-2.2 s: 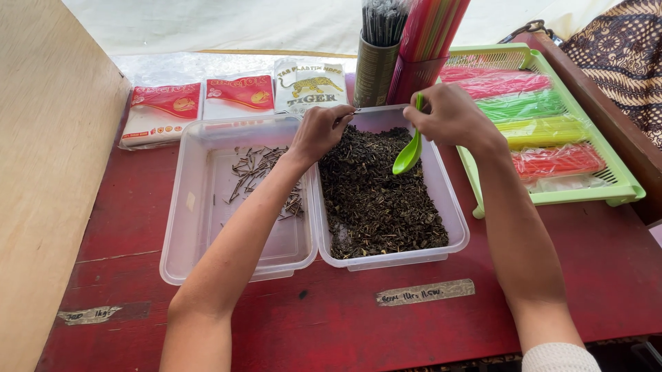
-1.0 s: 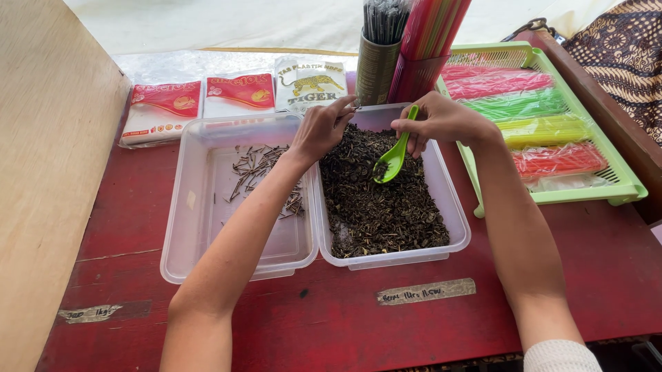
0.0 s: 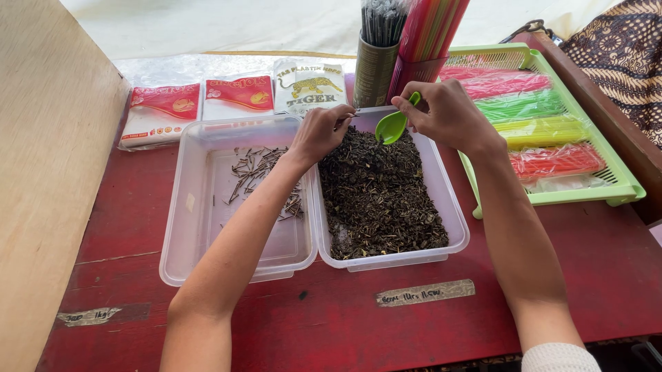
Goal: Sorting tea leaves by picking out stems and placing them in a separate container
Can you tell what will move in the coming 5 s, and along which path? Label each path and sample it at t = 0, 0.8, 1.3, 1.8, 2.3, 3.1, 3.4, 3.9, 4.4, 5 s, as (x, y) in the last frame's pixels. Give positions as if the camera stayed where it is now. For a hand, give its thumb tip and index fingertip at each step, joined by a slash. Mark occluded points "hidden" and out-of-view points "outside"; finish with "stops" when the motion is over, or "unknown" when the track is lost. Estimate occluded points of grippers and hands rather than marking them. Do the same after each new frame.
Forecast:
green plastic spoon: (397, 121) (394, 129) (395, 126) (391, 127) (385, 123) (393, 117) (394, 108) (392, 109) stops
small bunch of tea stems: (353, 115) (353, 111) (353, 113) (354, 115) (356, 115) (358, 118) (363, 124) (366, 128) stops
left hand: (350, 121)/(357, 112) (348, 119)/(357, 104) (349, 122)/(356, 114) (352, 124)/(357, 116) (354, 122)/(357, 114) (357, 124)/(363, 114) (363, 130)/(366, 123) (364, 134)/(368, 127) (365, 136)/(370, 130) (360, 134)/(368, 130)
right hand: (398, 105)/(405, 116) (390, 106)/(397, 123) (396, 100)/(400, 120) (391, 102)/(397, 120) (383, 107)/(387, 118) (397, 90)/(399, 106) (401, 80)/(401, 96) (398, 80)/(398, 97) stops

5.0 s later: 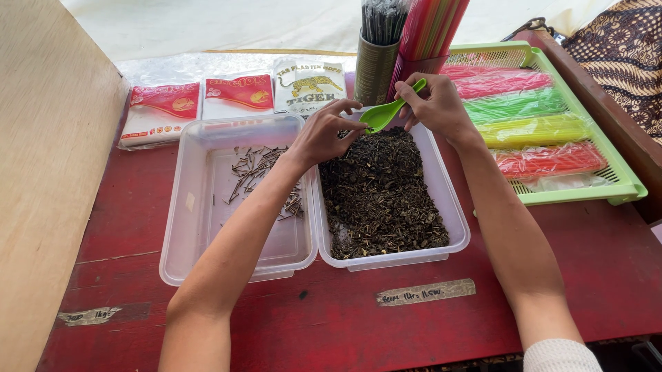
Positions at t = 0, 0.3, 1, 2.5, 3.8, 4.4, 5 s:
green plastic spoon: (389, 111) (385, 113) (387, 116) (398, 139) (414, 138) (415, 140) (412, 143)
right hand: (396, 83)/(395, 99) (388, 88)/(388, 104) (393, 86)/(392, 103) (385, 115)/(405, 130) (408, 113)/(419, 126) (413, 111)/(420, 124) (407, 116)/(414, 130)

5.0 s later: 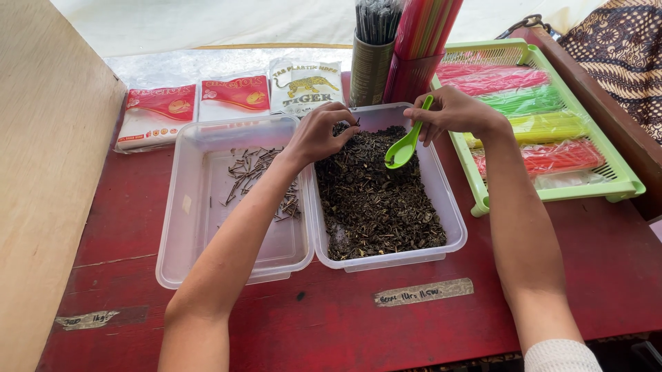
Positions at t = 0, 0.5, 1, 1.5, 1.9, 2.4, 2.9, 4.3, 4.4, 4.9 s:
green plastic spoon: (409, 142) (388, 115) (386, 112) (384, 94) (374, 112) (374, 117) (374, 118) (383, 121) (383, 122) (377, 124)
small bunch of tea stems: (357, 123) (362, 127) (360, 128) (350, 113) (346, 115) (345, 110) (295, 144) hidden hidden hidden
left hand: (356, 130)/(357, 126) (356, 130)/(361, 127) (358, 134)/(362, 132) (353, 119)/(350, 117) (350, 117)/(348, 114) (344, 112)/(342, 115) (292, 150)/(291, 147) (364, 105)/(350, 133) stops
right hand: (403, 115)/(411, 128) (390, 89)/(391, 102) (388, 83)/(391, 100) (387, 87)/(390, 87) (386, 84)/(382, 104) (383, 86)/(381, 108) (384, 89)/(381, 110) (387, 88)/(387, 106) (382, 92)/(384, 114) (373, 108)/(371, 126)

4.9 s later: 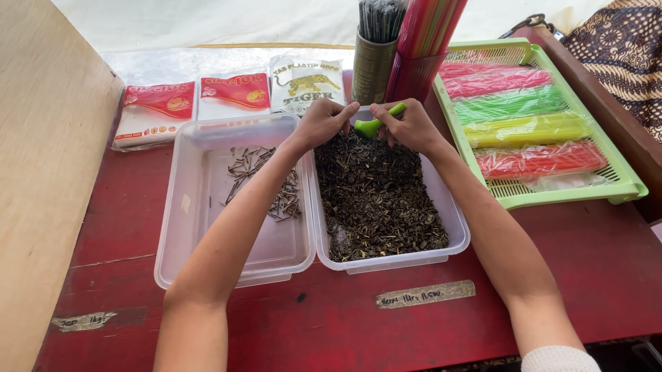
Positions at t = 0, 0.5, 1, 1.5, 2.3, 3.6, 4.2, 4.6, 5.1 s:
green plastic spoon: (375, 123) (365, 143) (360, 154) (375, 115) (370, 130) (365, 126) (391, 131) (421, 163) (370, 140)
left hand: (360, 105)/(350, 132) (348, 89)/(339, 125) (350, 91)/(340, 127) (350, 89)/(345, 124) (350, 92)/(346, 124) stops
right hand: (372, 106)/(370, 125) (372, 124)/(368, 141) (358, 131)/(354, 147) (391, 84)/(379, 101) (375, 136)/(368, 123) (378, 128)/(357, 120) (408, 125)/(392, 124) (423, 158)/(423, 158) (377, 130)/(376, 139)

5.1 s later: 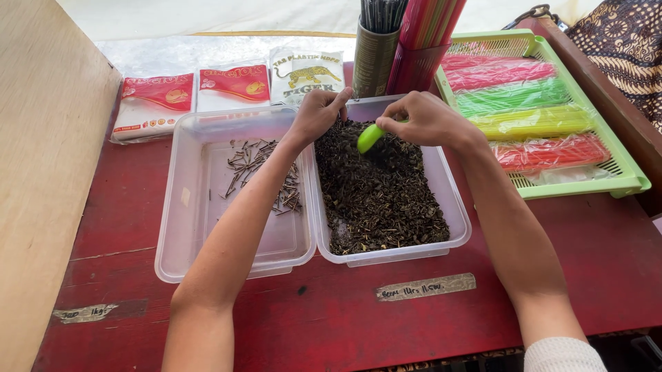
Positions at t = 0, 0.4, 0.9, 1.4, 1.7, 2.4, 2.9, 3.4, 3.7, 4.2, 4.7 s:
green plastic spoon: (373, 133) (377, 188) (348, 205) (350, 164) (373, 130) (423, 144) (392, 140) (390, 118) (417, 112) (405, 129) (389, 116)
left hand: (352, 88)/(349, 118) (353, 90)/(349, 120) (353, 89)/(350, 120) (352, 87)/(334, 118) (351, 87)/(330, 117) (355, 92)/(338, 122) (353, 90)/(347, 120) (354, 90)/(348, 121) (354, 91)/(348, 121) (368, 142)/(370, 122) (374, 121)/(367, 124)
right hand: (381, 122)/(380, 132) (376, 181)/(379, 185) (355, 208)/(359, 202) (355, 164)/(361, 164) (374, 132)/(381, 137) (433, 147)/(433, 141) (388, 140)/(391, 133) (384, 106)/(390, 114) (413, 96)/(422, 100) (397, 119)/(403, 126) (378, 114)/(380, 126)

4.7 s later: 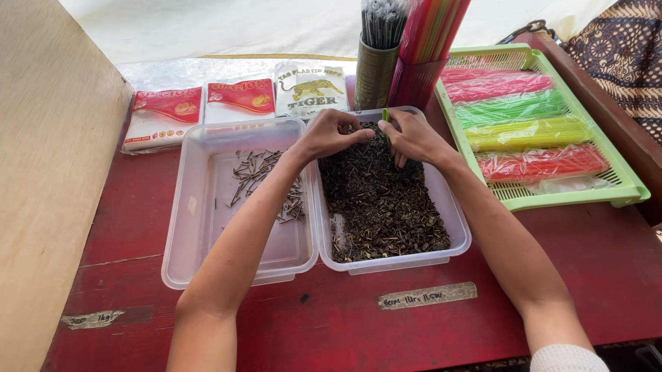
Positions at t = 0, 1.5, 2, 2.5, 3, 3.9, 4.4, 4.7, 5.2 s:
green plastic spoon: (388, 126) (397, 125) (400, 117) (391, 115) (368, 120) (398, 134) (395, 137) (395, 134) (394, 131)
left hand: (373, 131)/(367, 134) (360, 106)/(353, 133) (360, 108)/(353, 135) (351, 94)/(350, 125) (346, 91)/(341, 123) (351, 97)/(341, 128) stops
right hand: (377, 125)/(379, 136) (404, 96)/(400, 110) (403, 96)/(404, 113) (392, 103)/(389, 117) (375, 115)/(372, 117) (397, 100)/(405, 112) (395, 103)/(404, 113) (396, 100)/(405, 111) (400, 98)/(405, 110)

